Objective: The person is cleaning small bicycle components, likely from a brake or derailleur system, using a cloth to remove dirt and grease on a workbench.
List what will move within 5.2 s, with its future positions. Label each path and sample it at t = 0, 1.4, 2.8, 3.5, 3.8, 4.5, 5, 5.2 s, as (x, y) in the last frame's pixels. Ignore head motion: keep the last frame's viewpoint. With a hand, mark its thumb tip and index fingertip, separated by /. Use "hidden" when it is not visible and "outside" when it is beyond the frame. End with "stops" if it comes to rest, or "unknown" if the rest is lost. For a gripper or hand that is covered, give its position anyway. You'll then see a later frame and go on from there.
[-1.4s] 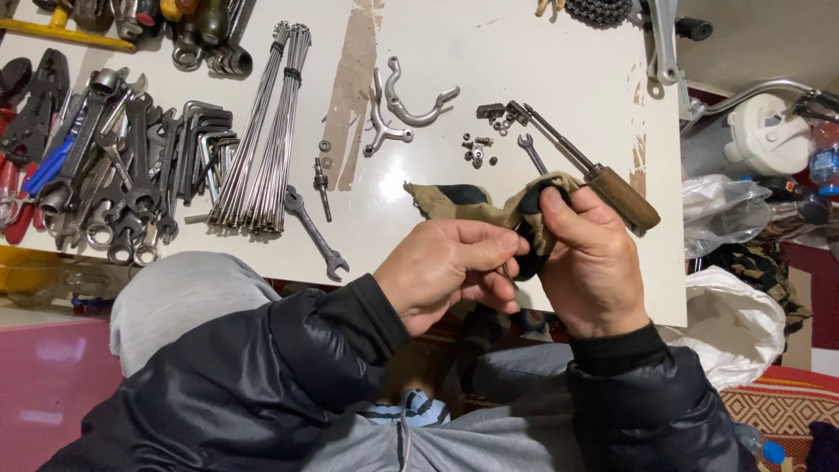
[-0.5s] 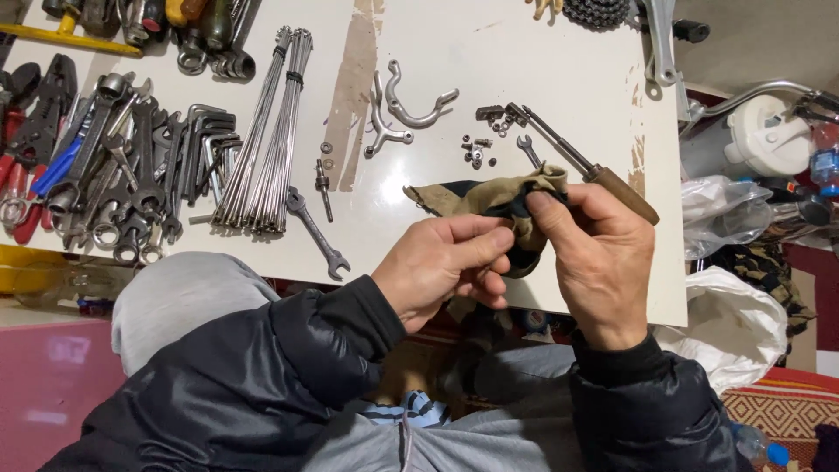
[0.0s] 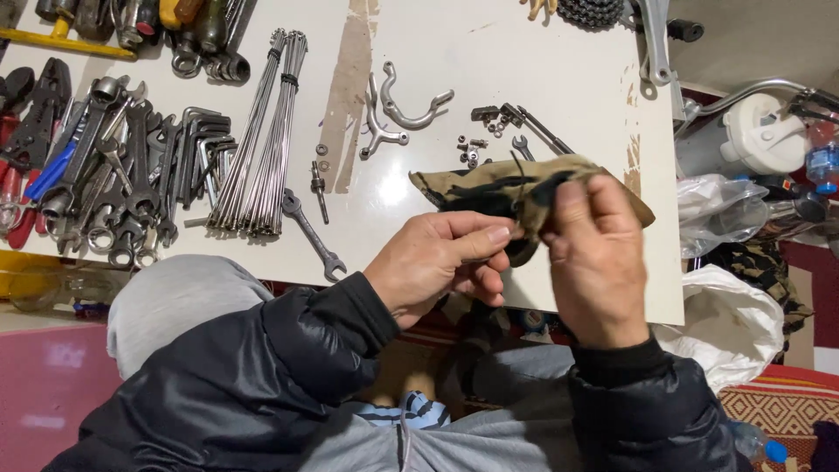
camouflage cleaning cloth: (518, 191) (506, 218) (527, 242) (491, 257) (521, 252) (492, 274) (497, 267) (511, 254)
thin wire brake spring: (515, 226) (497, 246) (469, 234) (466, 202) (474, 231) (459, 199) (466, 216) (458, 213)
left hand: (505, 229)/(516, 230) (496, 239)/(495, 251) (482, 216)/(490, 245) (479, 212)/(465, 250) (469, 202)/(469, 236) (464, 203)/(466, 237) (472, 205)/(481, 233) (452, 186)/(465, 199)
right hand: (571, 180)/(554, 182) (520, 244)/(543, 204) (558, 189)/(554, 181) (501, 248)/(505, 235) (560, 191)/(563, 182) (481, 240)/(478, 234) (506, 212)/(505, 200) (577, 184)/(593, 178)

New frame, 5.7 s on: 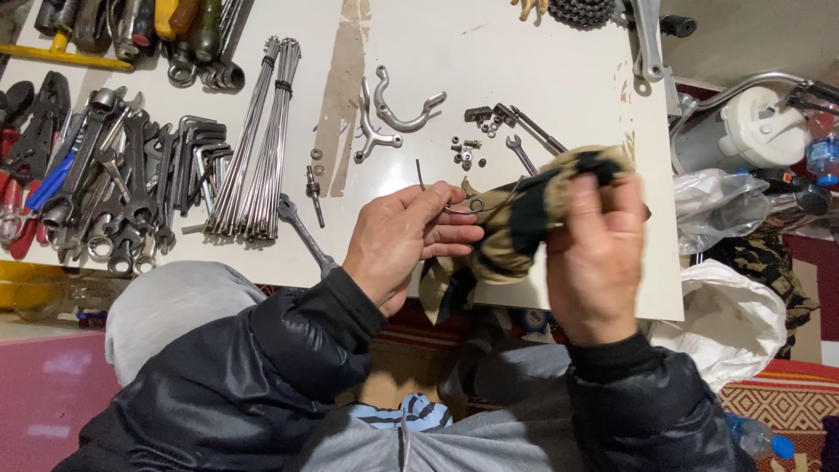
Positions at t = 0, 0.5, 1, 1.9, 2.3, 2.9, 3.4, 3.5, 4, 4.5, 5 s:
camouflage cleaning cloth: (516, 226) (509, 247) (491, 258) (507, 249) (524, 245) (516, 251) (489, 248) (493, 253) (482, 247) (484, 289) (490, 262)
thin wire brake spring: (459, 207) (494, 240) (490, 229) (493, 246) (511, 242) (479, 212) (480, 213) (480, 213) (483, 216) (486, 220) (480, 216)
left hand: (446, 184)/(465, 201) (490, 237)/(498, 226) (485, 230)/(484, 217) (495, 243)/(496, 236) (504, 256)/(509, 244) (462, 222)/(477, 208) (465, 214)/(476, 220) (464, 207)/(478, 220) (461, 211)/(478, 226) (465, 212)/(482, 235) (465, 217)/(483, 223)
right hand: (582, 179)/(585, 163) (513, 201)/(544, 178) (502, 210)/(490, 198) (504, 209)/(516, 165) (522, 196)/(539, 169) (550, 187)/(552, 185) (503, 224)/(489, 198) (512, 222)/(501, 198) (508, 232)/(483, 208) (527, 227)/(520, 213) (517, 230)/(506, 217)

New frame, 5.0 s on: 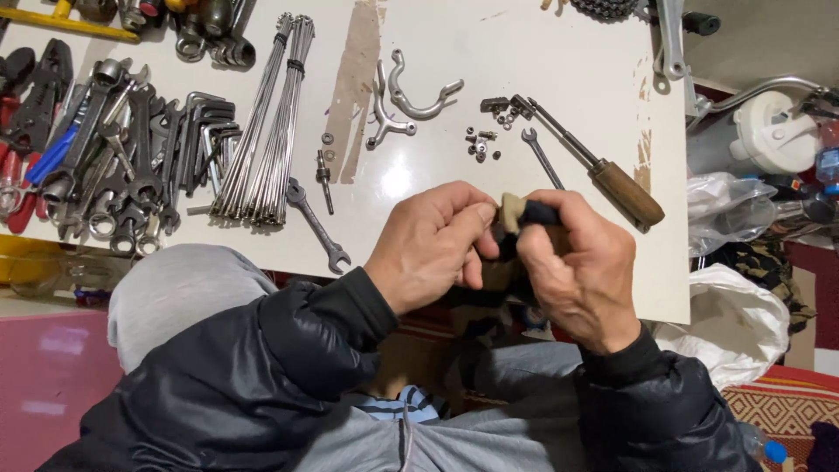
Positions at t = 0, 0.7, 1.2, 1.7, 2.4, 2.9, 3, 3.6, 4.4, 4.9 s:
camouflage cleaning cloth: (506, 257) (507, 248) (523, 244) (517, 252) (525, 242) (522, 237) (525, 240) (523, 237) (507, 229) (516, 221)
thin wire brake spring: (498, 210) (485, 196) (475, 187) (491, 203) (494, 205) (505, 222) (511, 223) (496, 213) (487, 254) (492, 230)
left hand: (484, 210)/(500, 217) (489, 219)/(506, 226) (458, 185)/(472, 196) (479, 203)/(490, 209) (482, 210)/(489, 218) (495, 227)/(486, 234) (502, 230)/(494, 243) (493, 221)/(489, 225) (489, 200)/(491, 197) (498, 231)/(499, 198)
right hand: (536, 225)/(525, 212) (532, 227)/(523, 211) (569, 196)/(566, 173) (533, 202)/(532, 176) (534, 193)/(536, 170) (533, 196)/(533, 183) (539, 195)/(538, 184) (556, 184)/(559, 172) (511, 202)/(519, 174) (520, 206)/(525, 183)

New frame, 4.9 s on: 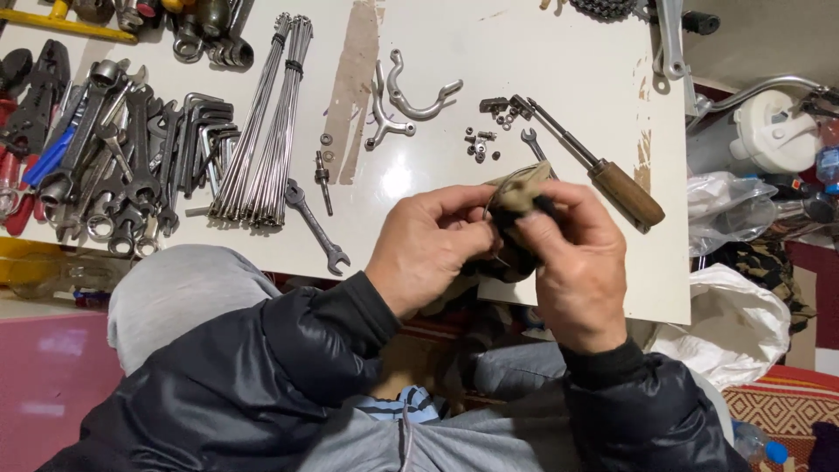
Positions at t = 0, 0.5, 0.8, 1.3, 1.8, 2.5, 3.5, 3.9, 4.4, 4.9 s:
camouflage cleaning cloth: (514, 220) (500, 237) (500, 240) (492, 252) (492, 235) (515, 246) (527, 246) (516, 249) (507, 252) (508, 251)
thin wire brake spring: (490, 229) (503, 190) (503, 188) (506, 200) (497, 219) hidden (500, 219) (498, 215) (496, 223) (496, 228)
left hand: (496, 230)/(497, 197) (494, 236)/(500, 201) (489, 239)/(497, 202) (481, 243)/(500, 204) (491, 251)/(501, 202) (505, 254)/(512, 212) (498, 248)/(510, 205) (498, 251)/(505, 207) (496, 256)/(501, 213) (502, 259)/(506, 218)
right hand: (518, 206)/(524, 182) (499, 212)/(499, 201) (495, 214)/(486, 202) (498, 221)/(486, 215) (500, 217)/(481, 216) (505, 230)/(519, 201) (537, 211)/(538, 200) (513, 213)/(515, 210) (506, 221)/(507, 212) (515, 227)/(509, 224)

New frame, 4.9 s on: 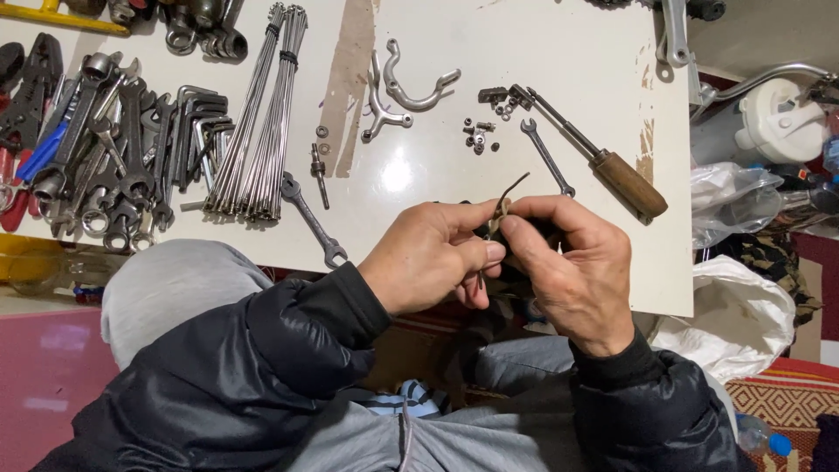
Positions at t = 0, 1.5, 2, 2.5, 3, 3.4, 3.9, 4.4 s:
camouflage cleaning cloth: (506, 243) (477, 228) (538, 238) (517, 230) (495, 237) (496, 234) (497, 222) (492, 239)
thin wire brake spring: (494, 219) (483, 217) (475, 198) (465, 180) (481, 185) (472, 185) (476, 193) (477, 191)
left hand: (500, 251)/(505, 209) (478, 263)/(492, 254) (483, 226)/(485, 202) (469, 209)/(483, 194) (476, 219)/(490, 201) (461, 232)/(480, 207) (464, 230)/(473, 214) (456, 228)/(464, 207)
right hand: (513, 218)/(508, 215) (509, 222)/(485, 231) (583, 170)/(590, 159) (558, 201)/(553, 201) (494, 195)/(487, 186) (482, 227)/(474, 206) (484, 219)/(478, 217) (479, 221)/(475, 221)

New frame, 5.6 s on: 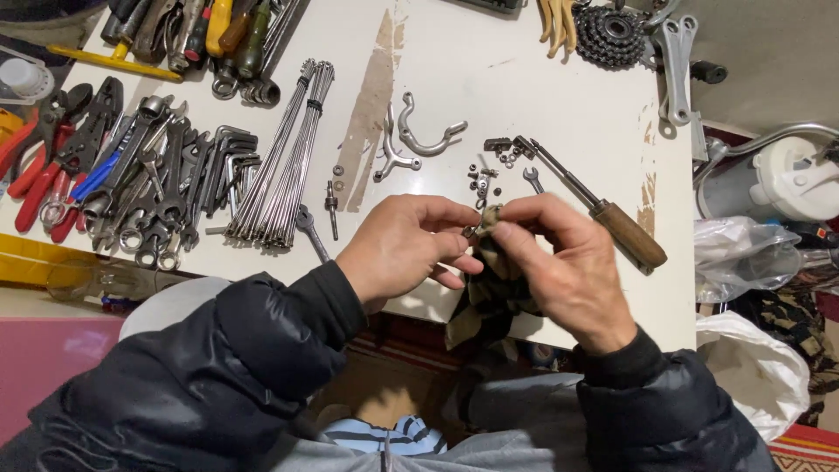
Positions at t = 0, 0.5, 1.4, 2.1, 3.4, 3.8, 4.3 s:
camouflage cleaning cloth: (493, 278) (494, 282) (482, 282) (462, 269) (467, 260) (467, 261) (464, 254)
thin wire brake spring: (480, 214) (502, 198) (499, 202) (472, 195) (459, 175) (463, 174) (458, 169)
left hand: (464, 244)/(478, 224) (480, 231)/(492, 215) (471, 241)/(488, 225) (446, 229)/(462, 216) (453, 227)/(462, 192) (451, 222)/(464, 183) (447, 207)/(455, 163)
right hand: (497, 224)/(491, 215) (502, 222)/(496, 215) (489, 227)/(487, 223) (462, 215)/(463, 214) (463, 187)/(465, 189) (465, 201)/(465, 201) (460, 206)/(462, 199)

